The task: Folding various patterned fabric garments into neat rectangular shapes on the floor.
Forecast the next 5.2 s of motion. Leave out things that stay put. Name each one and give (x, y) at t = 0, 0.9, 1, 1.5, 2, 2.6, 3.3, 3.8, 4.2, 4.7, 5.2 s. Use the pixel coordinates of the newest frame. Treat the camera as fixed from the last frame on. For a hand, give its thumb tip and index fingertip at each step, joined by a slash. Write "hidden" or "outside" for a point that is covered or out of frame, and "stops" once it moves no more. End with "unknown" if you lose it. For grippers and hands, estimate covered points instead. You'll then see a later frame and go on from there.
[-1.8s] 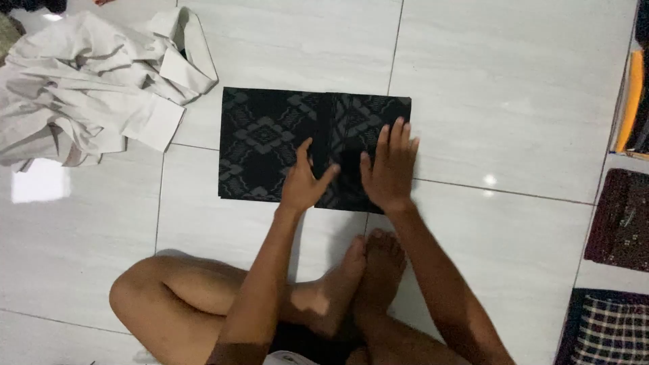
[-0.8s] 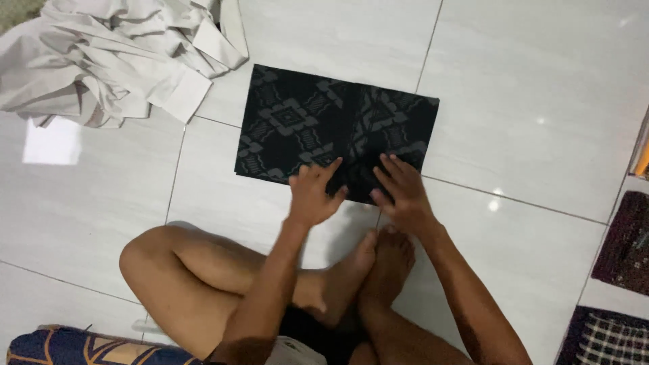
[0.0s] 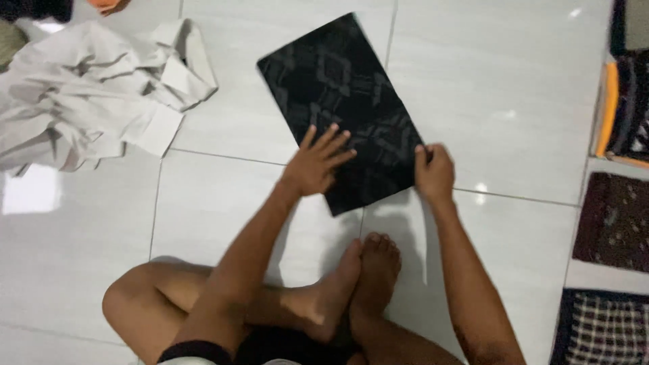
black patterned sarong: (343, 114) (352, 121) (352, 121) (345, 122) (349, 122) (344, 124) (349, 124) stops
left hand: (332, 176)/(356, 153) (314, 178)/(296, 168) (312, 187)/(297, 178) (317, 197)/(292, 151) (308, 200)/(299, 204) (303, 199)/(297, 210) (301, 195)/(297, 204) (310, 204)/(297, 205) (316, 195)/(298, 193) (317, 169)/(295, 160) (318, 199)/(293, 165)
right hand: (420, 145)/(424, 153) (356, 155)/(359, 126) (339, 152)/(340, 118) (343, 165)/(337, 153) (325, 138)/(326, 128) (322, 135)/(319, 125) (351, 145)/(363, 143) (368, 141)/(388, 130) (388, 158)/(404, 150) (394, 150)/(413, 137) (389, 195)/(411, 163)

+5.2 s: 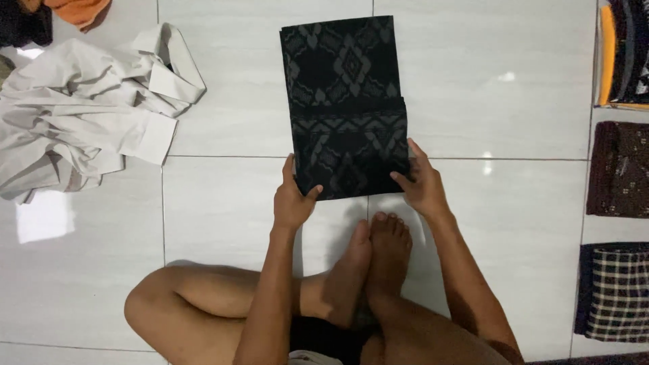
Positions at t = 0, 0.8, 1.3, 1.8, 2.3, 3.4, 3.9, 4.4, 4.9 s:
black patterned sarong: (346, 108) (346, 109) (344, 111) (343, 103) (339, 84) (322, 130) (315, 131) (321, 139) (319, 128)
left hand: (320, 187)/(291, 155) (320, 186)/(282, 156) (322, 190)/(289, 162) (307, 130)/(289, 116) (284, 161)/(268, 125) (277, 185)/(269, 160) (292, 234)/(278, 205) (263, 241)/(247, 234) (252, 237)/(265, 203)
right hand: (391, 173)/(410, 138) (385, 173)/(413, 129) (384, 189)/(404, 149) (383, 118)/(406, 83) (387, 148)/(385, 125) (351, 188)/(350, 161) (336, 210)/(324, 186) (312, 285)/(317, 249) (335, 247)/(335, 227)

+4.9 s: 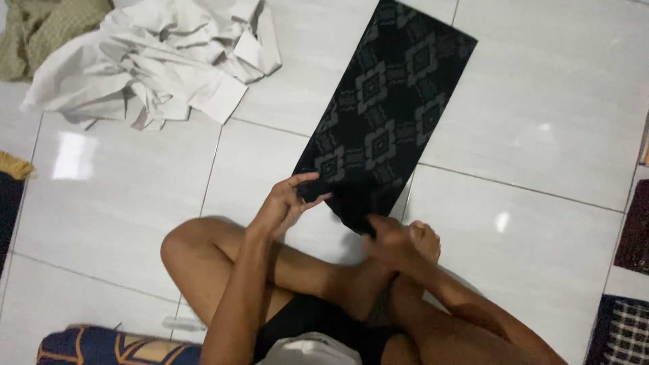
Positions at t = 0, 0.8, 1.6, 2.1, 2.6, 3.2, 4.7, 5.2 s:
black patterned sarong: (385, 118) (396, 104) (392, 121) (393, 120) (390, 118) (394, 113) (392, 143) (388, 140)
left hand: (304, 201)/(321, 173) (347, 142)/(335, 150) (344, 173)/(334, 187) (339, 132)/(337, 132) (338, 129)/(333, 119) (389, 165)/(387, 131) (350, 203)/(364, 170) (341, 175)/(333, 187)
right hand: (367, 235)/(370, 217) (417, 161)/(421, 155) (434, 176)/(431, 177) (441, 147)/(441, 142) (436, 141)/(443, 123) (391, 159)/(408, 130) (416, 195)/(409, 179) (446, 195)/(447, 158)

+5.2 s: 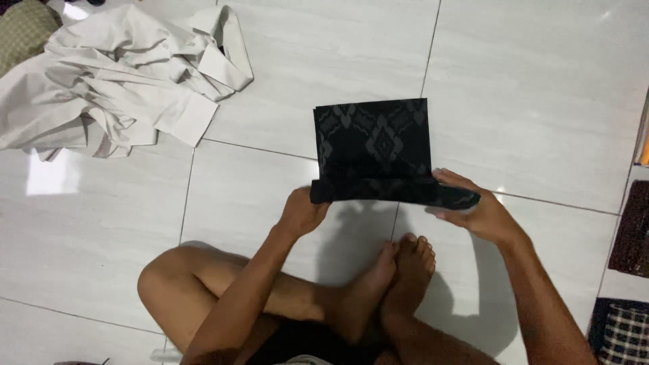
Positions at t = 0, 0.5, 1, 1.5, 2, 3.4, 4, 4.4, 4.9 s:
black patterned sarong: (375, 157) (374, 155) (373, 148) (384, 112) (372, 158) (375, 133) stops
left hand: (328, 194)/(320, 206) (335, 182)/(324, 181) (337, 150)/(322, 153) (341, 138)/(334, 120) (321, 188)/(304, 175) (338, 195)/(318, 180) (335, 214)/(314, 190) (330, 193)/(313, 180) (315, 157)/(305, 151)
right hand: (439, 217)/(439, 177) (423, 171)/(424, 172) (412, 147)/(417, 147) (432, 139)/(442, 123) (418, 204)/(435, 181) (409, 185)/(412, 177) (413, 195)/(417, 186) (420, 175)/(418, 174) (419, 164)/(422, 160)

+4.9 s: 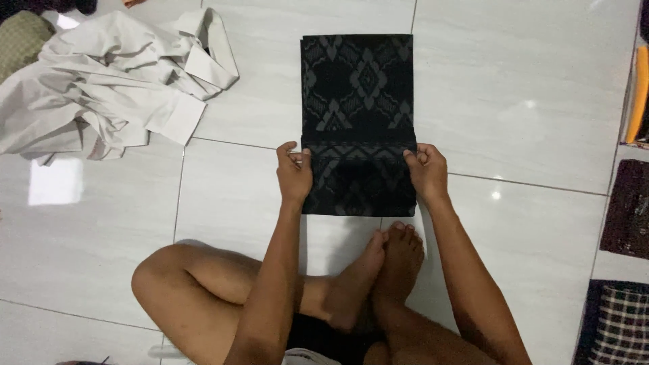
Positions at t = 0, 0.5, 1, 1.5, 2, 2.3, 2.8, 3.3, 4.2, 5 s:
black patterned sarong: (358, 126) (361, 125) (362, 128) (362, 126) (363, 128) (363, 140) (357, 144) (354, 146) (355, 128) (355, 153)
left hand: (304, 150)/(294, 145) (354, 177)/(349, 149) (365, 180)/(362, 155) (317, 176)/(341, 148) (313, 192)/(338, 160) (325, 193)/(338, 175) (313, 188)/(334, 178) (318, 193)/(330, 172) (317, 142)/(303, 145) (310, 147)/(301, 158)
right hand: (406, 153)/(409, 150) (359, 185)/(361, 157) (360, 182)/(364, 156) (369, 221)/(361, 189) (381, 197)/(371, 182) (389, 232)/(369, 203) (400, 185)/(380, 172) (396, 188)/(384, 169) (401, 140)/(406, 143) (402, 143)/(408, 156)

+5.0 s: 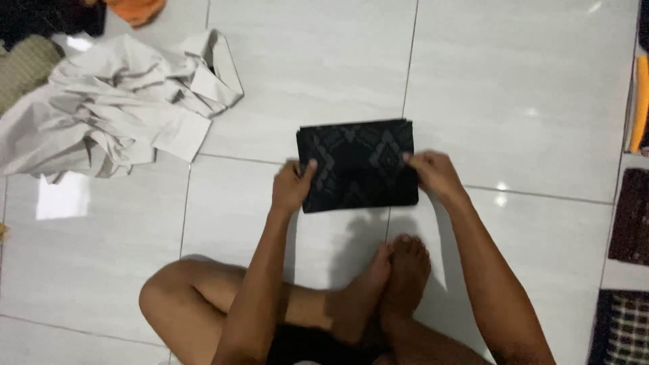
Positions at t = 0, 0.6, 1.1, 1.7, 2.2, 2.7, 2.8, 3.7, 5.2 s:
black patterned sarong: (358, 165) (358, 162) (357, 159) (360, 191) (365, 136) (364, 135) (363, 138) (364, 139) (361, 158)
left hand: (313, 160)/(304, 171) (306, 143)/(296, 133) (352, 157)/(344, 129) (331, 179)/(331, 159) (318, 175)/(324, 177) (320, 176)/(307, 174) (315, 172)/(302, 170) (303, 166)/(307, 160) (317, 148)/(305, 132)
right hand: (404, 155)/(411, 167) (402, 151)/(417, 138) (361, 159)/(373, 128) (390, 169)/(391, 163) (411, 180)/(413, 183) (411, 174)/(419, 164) (408, 183)/(411, 174) (400, 195)/(406, 207) (405, 156)/(409, 147)

